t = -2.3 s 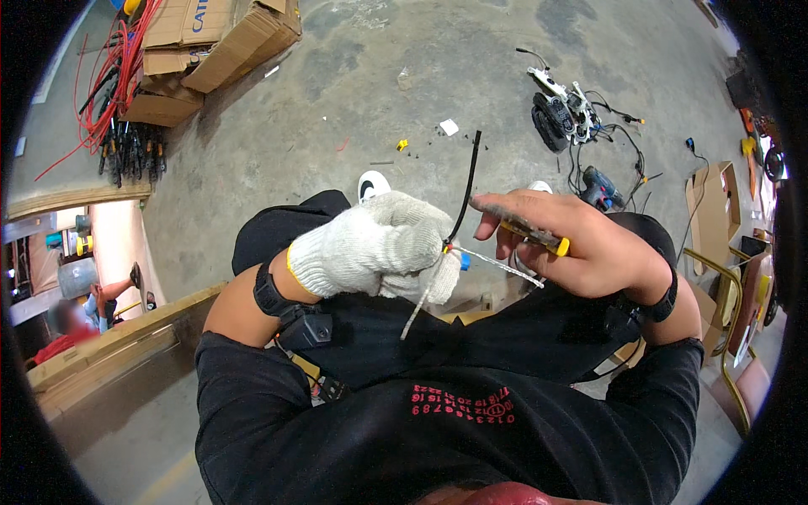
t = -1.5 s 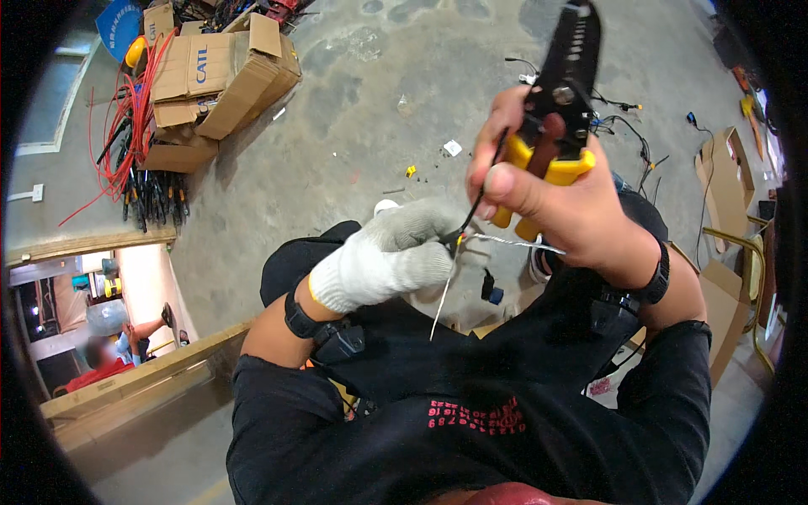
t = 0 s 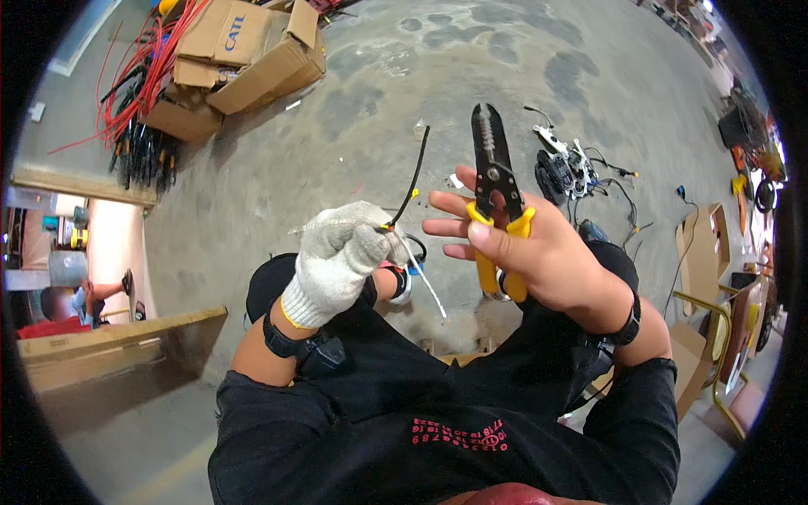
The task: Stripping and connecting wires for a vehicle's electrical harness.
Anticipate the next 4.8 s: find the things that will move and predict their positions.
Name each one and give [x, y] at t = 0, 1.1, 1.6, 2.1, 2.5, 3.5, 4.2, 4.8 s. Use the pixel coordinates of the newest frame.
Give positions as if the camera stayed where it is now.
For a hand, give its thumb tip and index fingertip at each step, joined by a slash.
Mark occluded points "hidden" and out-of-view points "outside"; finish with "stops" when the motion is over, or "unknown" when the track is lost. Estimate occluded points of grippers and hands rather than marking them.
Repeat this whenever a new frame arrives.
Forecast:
black cable with blue connector: [389, 230] [401, 240] [405, 241] [412, 232] [416, 226] [422, 237] [454, 323] [425, 244]
yellow-handled wire stripper: [497, 202] [450, 248] [448, 252] [450, 248] [449, 243] [460, 255] [475, 317] [516, 229]
left hand: [384, 236]/[396, 238] [393, 249]/[402, 246] [399, 246]/[412, 245] [407, 241]/[408, 240] [401, 237]/[405, 244] [411, 241]/[411, 246] [429, 322]/[433, 330] [426, 257]/[432, 267]
right hand: [476, 219]/[456, 181] [483, 297]/[421, 227] [481, 299]/[423, 254] [455, 290]/[427, 228] [452, 285]/[439, 243] [444, 283]/[464, 265] [499, 326]/[490, 299] [520, 256]/[522, 240]

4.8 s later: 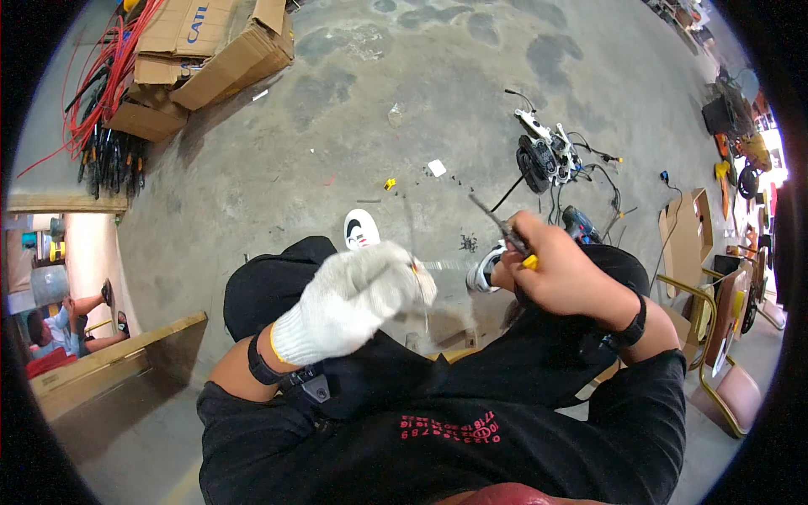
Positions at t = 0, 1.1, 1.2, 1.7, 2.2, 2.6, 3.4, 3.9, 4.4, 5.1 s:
black cable with blue connector: [414, 268] [271, 271] [233, 279] [164, 331] [168, 333] [195, 333] [365, 263] [356, 203] [351, 247] [391, 217]
yellow-handled wire stripper: [509, 235] [436, 272] [446, 286] [453, 318] [463, 314] [460, 317] [541, 292] [519, 305] [529, 297] [553, 325]
left hand: [418, 286]/[423, 290] [214, 199]/[197, 187] [173, 213]/[157, 204] [179, 328]/[170, 320] [184, 336]/[173, 335] [140, 257]/[145, 231] [364, 153]/[372, 155] [337, 144]/[345, 156] [358, 165]/[367, 172] [442, 112]/[437, 127]
right hand: [513, 263]/[515, 246] [448, 308]/[446, 268] [466, 305]/[464, 269] [499, 300]/[487, 266] [501, 307]/[490, 272] [495, 299]/[487, 266] [529, 298]/[538, 308] [512, 301]/[521, 306] [522, 294]/[530, 303] [594, 197]/[587, 194]

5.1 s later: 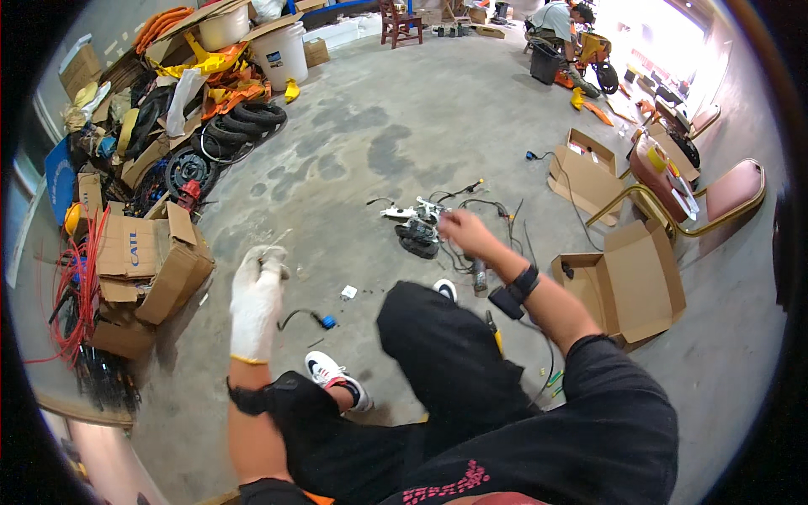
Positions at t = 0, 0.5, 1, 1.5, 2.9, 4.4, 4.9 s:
black cable with blue connector: [285, 318] [307, 235] [334, 242] [335, 225] [339, 235] [343, 237] [332, 275]
left hand: [275, 249]/[283, 259] [320, 250]/[310, 250] [336, 237]/[337, 235] [342, 226]/[341, 231] [347, 235]/[345, 241] [340, 243]/[339, 226] [312, 214]/[335, 226]
right hand: [443, 226]/[440, 229] [308, 237]/[305, 221] [318, 203]/[321, 206] [324, 186]/[325, 194] [330, 195]/[328, 202] [345, 192]/[345, 201] [344, 208]/[348, 202]

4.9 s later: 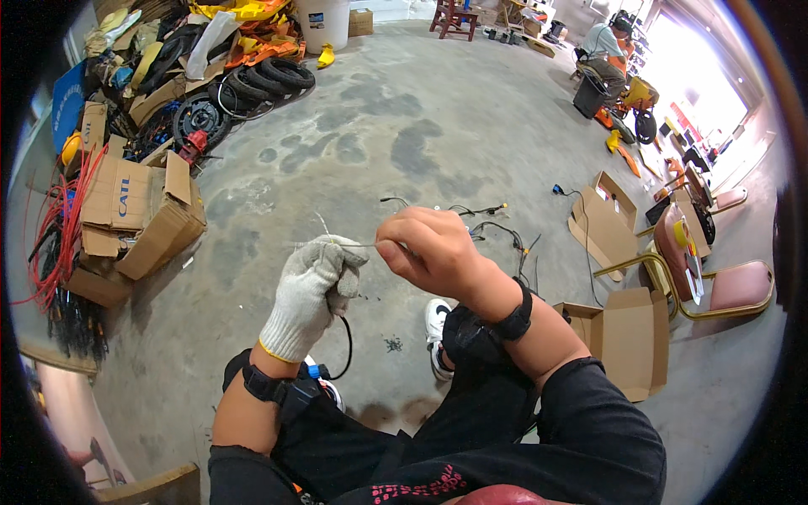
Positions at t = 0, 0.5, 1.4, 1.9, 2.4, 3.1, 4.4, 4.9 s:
black cable with blue connector: [347, 326] [332, 306] [308, 387] [282, 399] [325, 424] [344, 374] [364, 369] [364, 364]
left hand: [336, 244]/[359, 259] [348, 231]/[361, 246] [336, 320]/[346, 311] [207, 354]/[224, 338] [285, 401]/[300, 380] [348, 367]/[354, 362] [362, 368]/[367, 362] [371, 370]/[374, 366]
right hand: [378, 248]/[386, 243] [371, 253]/[371, 232] [382, 313]/[367, 333] [387, 404]/[370, 392] [410, 396]/[406, 382] [359, 366]/[361, 361] [378, 346]/[376, 353] [368, 366]/[367, 364]

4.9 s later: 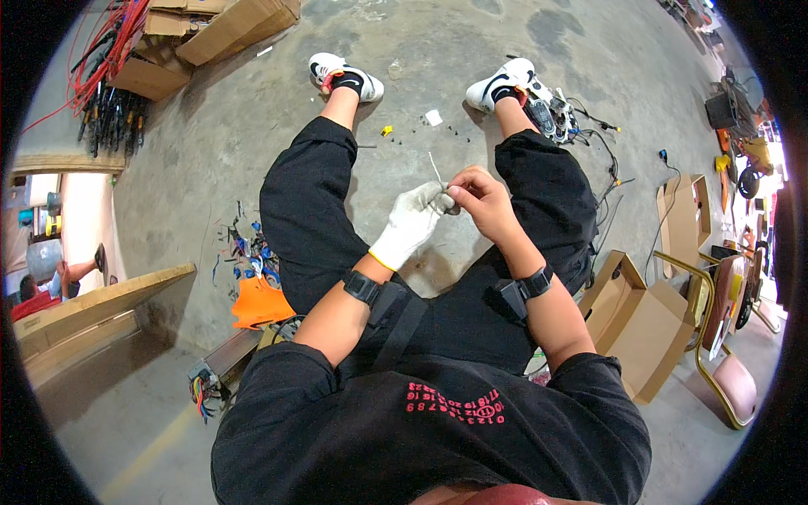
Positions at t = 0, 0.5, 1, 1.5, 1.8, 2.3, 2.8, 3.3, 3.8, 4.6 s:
black cable with blue connector: [446, 189] [454, 194] [432, 202] [426, 201] [429, 201] [440, 188] [451, 196] [446, 188] [432, 205] [426, 222]
left hand: [450, 199]/[453, 197] [458, 207]/[463, 202] [445, 207]/[451, 202] [440, 202]/[444, 200] [444, 199]/[445, 196] [441, 192]/[451, 197] [451, 201]/[459, 213] [441, 191]/[445, 195] [434, 195]/[440, 198] [416, 191]/[422, 213]
right hand: [449, 192]/[449, 190] [457, 190]/[460, 182] [445, 197]/[450, 187] [441, 192]/[448, 188] [442, 190]/[446, 186] [467, 168]/[455, 166] [473, 167]/[456, 172] [476, 166]/[460, 171] [471, 175]/[459, 179] [458, 183]/[455, 200]

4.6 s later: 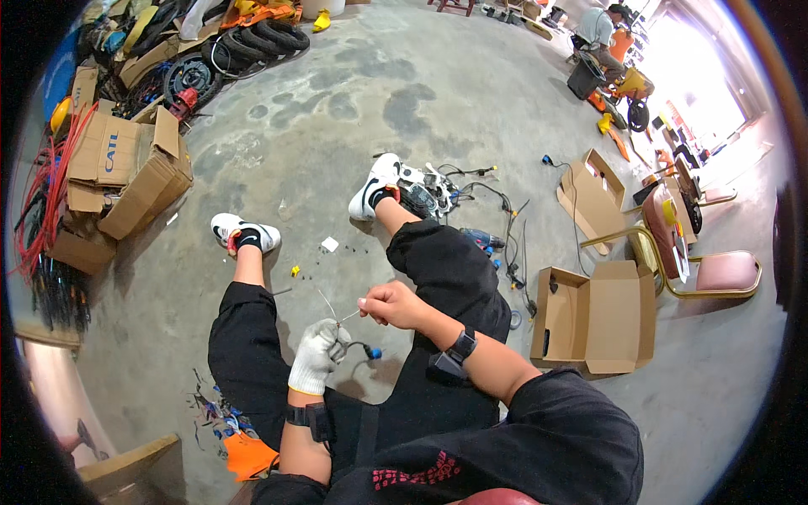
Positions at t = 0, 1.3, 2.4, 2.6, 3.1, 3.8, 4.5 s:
black cable with blue connector: [348, 343] [339, 335] [339, 323] [345, 343] [344, 342] [365, 346] [363, 350]
left hand: [329, 322]/[343, 337] [332, 318]/[343, 336] [333, 313]/[342, 319] [331, 315]/[342, 322] [342, 315]/[354, 328] [351, 335]/[362, 348] [367, 332]/[372, 350]
right hand: [360, 302]/[365, 316] [356, 298]/[363, 314] [356, 300]/[360, 302] [358, 308]/[359, 305] [361, 299]/[372, 315] [364, 297]/[348, 310] [362, 309]/[367, 320]

